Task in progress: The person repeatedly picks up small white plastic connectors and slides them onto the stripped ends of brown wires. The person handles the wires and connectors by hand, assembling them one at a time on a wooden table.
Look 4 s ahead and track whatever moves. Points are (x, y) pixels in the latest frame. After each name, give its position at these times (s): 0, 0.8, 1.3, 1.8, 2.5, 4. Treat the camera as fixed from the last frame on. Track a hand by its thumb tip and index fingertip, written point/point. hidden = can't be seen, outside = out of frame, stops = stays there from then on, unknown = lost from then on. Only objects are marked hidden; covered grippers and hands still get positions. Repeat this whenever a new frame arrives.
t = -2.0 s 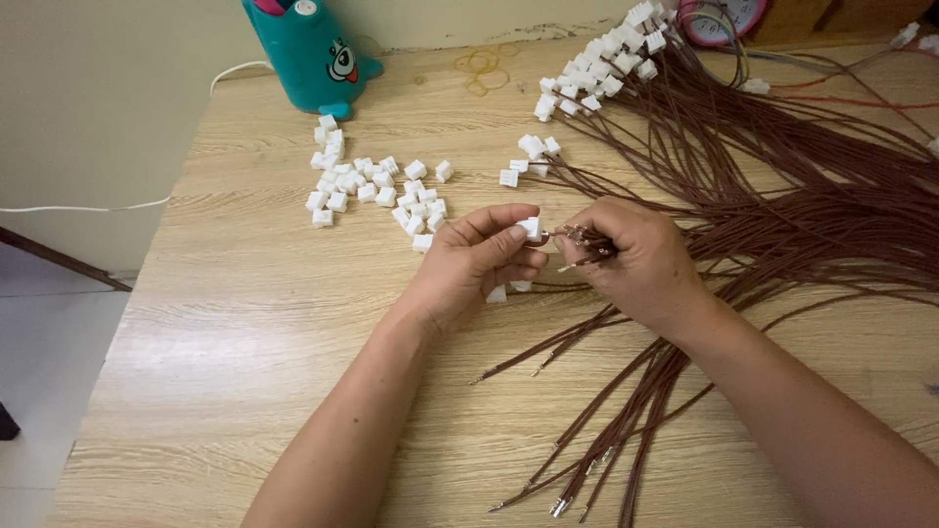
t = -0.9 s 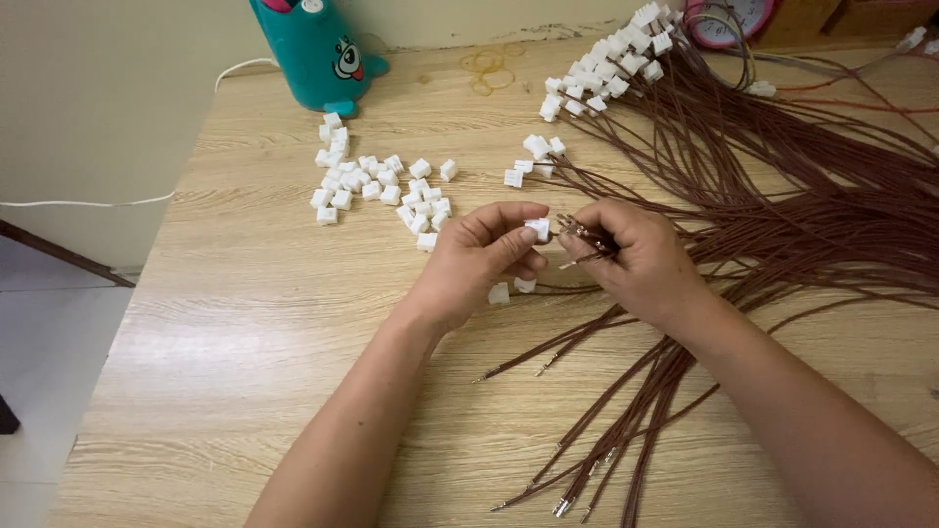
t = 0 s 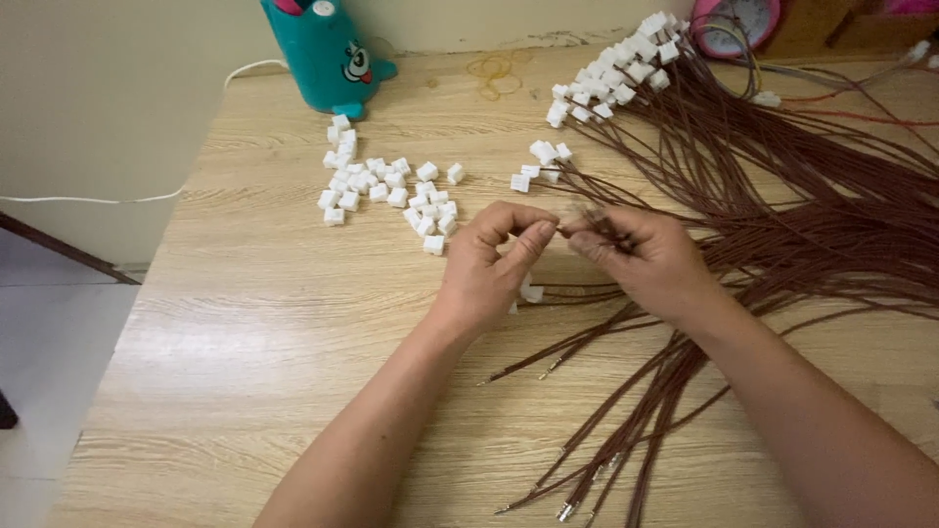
bunch of brown wires: (605, 232) (617, 229) (623, 237) (628, 234) (621, 237) (607, 235)
left hand: (548, 225)/(551, 220) (462, 174)/(462, 162) (513, 210)/(526, 201) (515, 217)/(529, 208) (520, 218)/(534, 210) (554, 228)/(555, 205)
right hand: (569, 239)/(569, 240) (578, 232)/(579, 236) (581, 238)/(586, 240) (587, 233)/(589, 241) (586, 240)/(590, 248) (560, 246)/(562, 230)

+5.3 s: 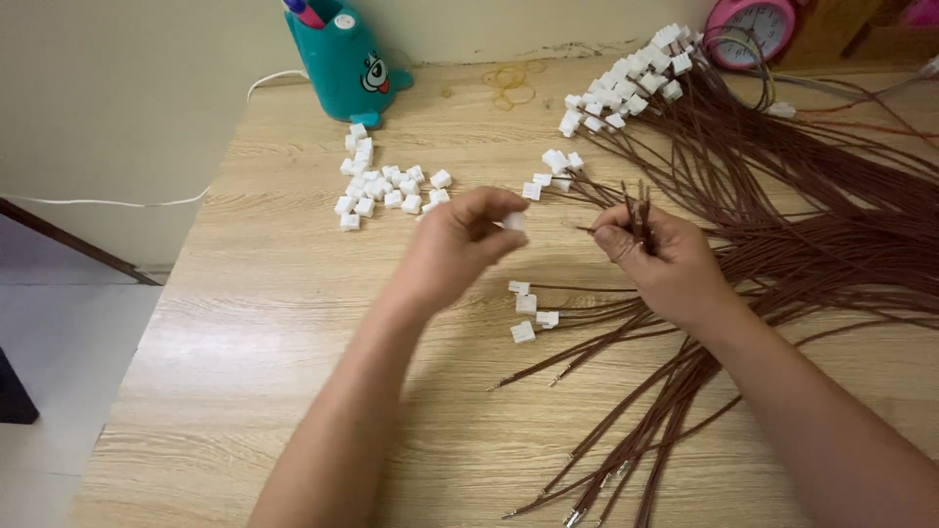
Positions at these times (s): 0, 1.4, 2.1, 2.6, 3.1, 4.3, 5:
bunch of brown wires: (641, 230) (636, 242) (631, 245) (627, 244) (628, 242) (624, 244) (636, 222)
white plastic connector: (515, 221) (545, 238) (546, 242) (549, 243) (546, 237) (555, 242) (533, 256)
left hand: (521, 242)/(524, 202) (531, 239)/(549, 220) (531, 242)/(552, 224) (537, 240)/(556, 223) (532, 237)/(550, 220) (544, 241)/(561, 223) (528, 248)/(533, 241)
right hand: (600, 229)/(596, 234) (594, 242)/(595, 245) (592, 250)/(596, 247) (586, 256)/(588, 250) (592, 243)/(593, 248) (591, 243)/(595, 251) (596, 232)/(592, 228)

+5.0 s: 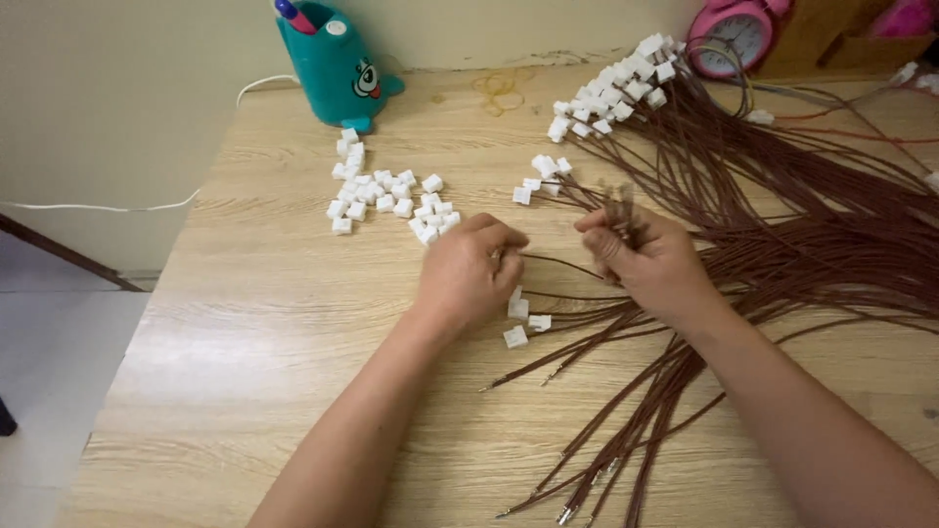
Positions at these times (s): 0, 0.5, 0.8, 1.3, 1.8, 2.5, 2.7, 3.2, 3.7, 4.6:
bunch of brown wires: (624, 224) (599, 240) (604, 244) (606, 238) (620, 234) (624, 238) (630, 238) (625, 242) (621, 246) (616, 247)
white plastic connector: (524, 258) (509, 268) (501, 273) (501, 273) hidden hidden hidden hidden hidden hidden
white plastic connector: (447, 231) (447, 231) (463, 230) (493, 228) (528, 226) (532, 228) (529, 231) (531, 237) (535, 240) (543, 243)
left hand: (519, 250)/(524, 243) (552, 241)/(557, 231) (450, 214)/(457, 194) (454, 238)/(455, 222) (513, 223)/(519, 213) (518, 230)/(524, 217) (517, 235)/(519, 214) (521, 242)/(523, 216) (526, 243)/(528, 219) (541, 251)/(545, 226)
right hand: (584, 234)/(581, 231) (568, 253)/(574, 256) (567, 246)/(569, 248) (572, 241)/(571, 245) (579, 240)/(581, 239) (580, 242)/(584, 245) (580, 242)/(585, 241) (581, 255)/(586, 248) (582, 257)/(586, 246) (574, 251)/(572, 249)

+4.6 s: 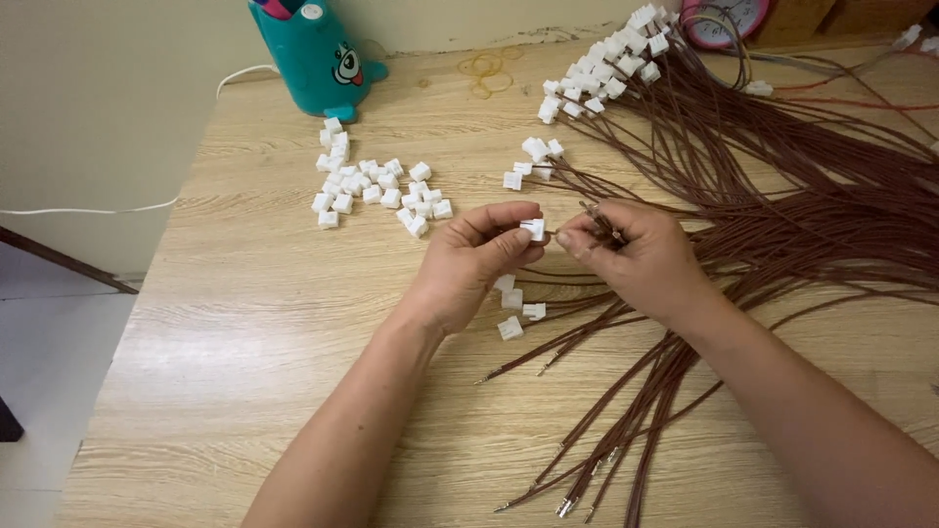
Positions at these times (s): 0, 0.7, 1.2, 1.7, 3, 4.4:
bunch of brown wires: (607, 230) (581, 242) (605, 218) (594, 224) (626, 221) (610, 228)
white plastic connector: (533, 229) (507, 250) (489, 265) (489, 265) hidden hidden
white plastic connector: (442, 208) (442, 208) hidden hidden (529, 223) (529, 233)
left hand: (530, 237)/(534, 211) (549, 235)/(551, 224) (468, 221)/(468, 200) (443, 220)/(440, 192) (525, 241)/(522, 208) (533, 238)/(536, 213)
right hand: (564, 236)/(562, 234) (552, 254)/(551, 253) (576, 228)/(571, 229) (562, 225)/(559, 230) (577, 231)/(580, 222) (567, 235)/(566, 230)

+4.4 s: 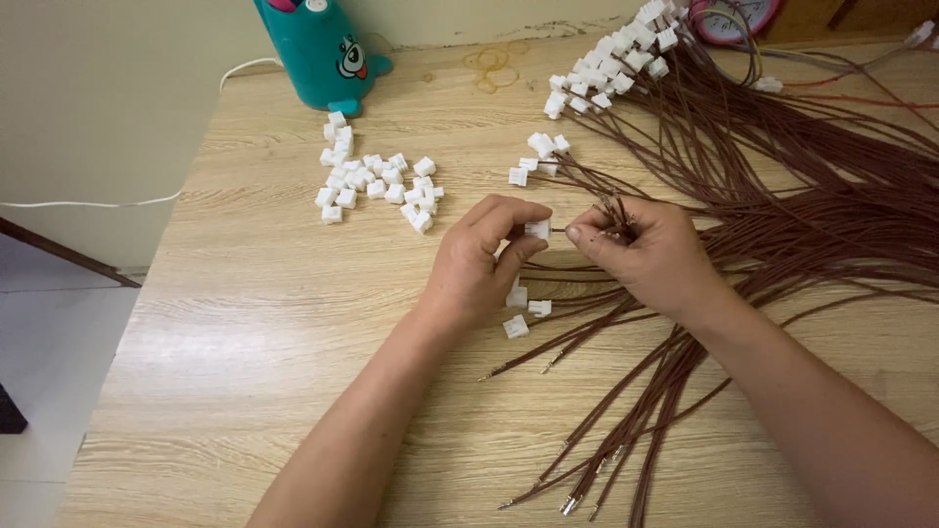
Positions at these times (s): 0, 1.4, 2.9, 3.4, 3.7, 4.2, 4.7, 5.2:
bunch of brown wires: (619, 224) (609, 238) (611, 236) (612, 238) (611, 237) (601, 243) (583, 246) (593, 241)
left hand: (541, 234)/(545, 208) (534, 234)/(546, 209) (540, 234)/(548, 209) (542, 233)/(547, 207) (543, 235)/(548, 210) (546, 239)/(552, 216) (544, 243)/(547, 207) (538, 232)/(538, 227)
right hand: (575, 231)/(574, 226) (573, 236)/(579, 235) (571, 229)/(578, 239) (571, 231)/(585, 245) (571, 227)/(577, 239) (564, 237)/(573, 249) (566, 257)/(559, 256) (565, 246)/(567, 241)

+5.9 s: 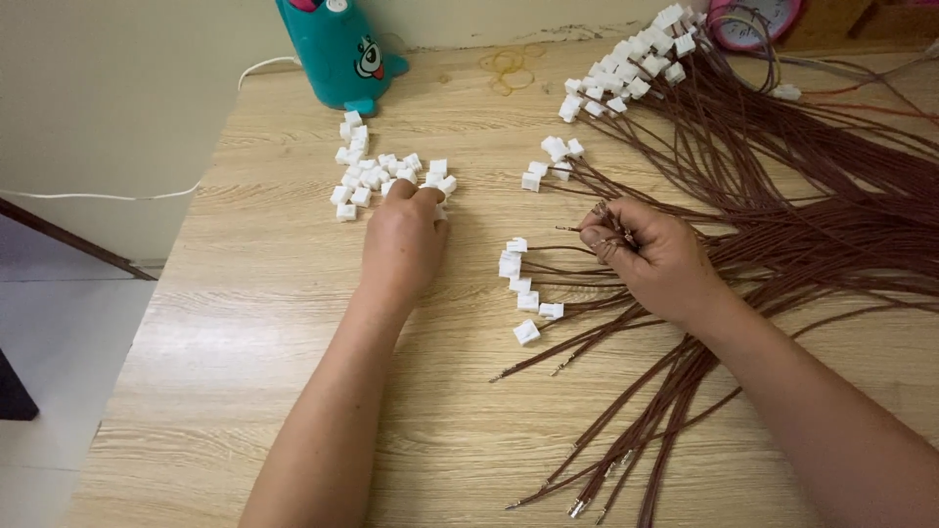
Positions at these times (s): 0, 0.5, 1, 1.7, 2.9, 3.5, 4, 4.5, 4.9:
bunch of brown wires: (619, 233) (621, 232) (630, 230) (638, 234) (630, 238) (626, 240) (626, 239) (630, 235) (631, 233)
white plastic connector: (459, 209) (479, 200) (548, 218) (546, 223) (552, 228) (559, 233) (559, 228) (529, 210) (547, 216)
left hand: (433, 224)/(436, 204) (486, 212)/(490, 192) (548, 232)/(545, 201) (535, 225)/(555, 203) (541, 229)/(556, 204) (552, 230)/(565, 213) (549, 227)/(564, 211) (516, 209)/(529, 190) (535, 219)/(548, 197)
right hand: (589, 226)/(583, 224) (590, 230)/(586, 228) (592, 222)/(595, 228) (591, 235)/(598, 229) (589, 243)/(597, 241) (588, 245)/(592, 242) (589, 239)/(591, 233) (592, 234)/(598, 233) (599, 228)/(604, 243)

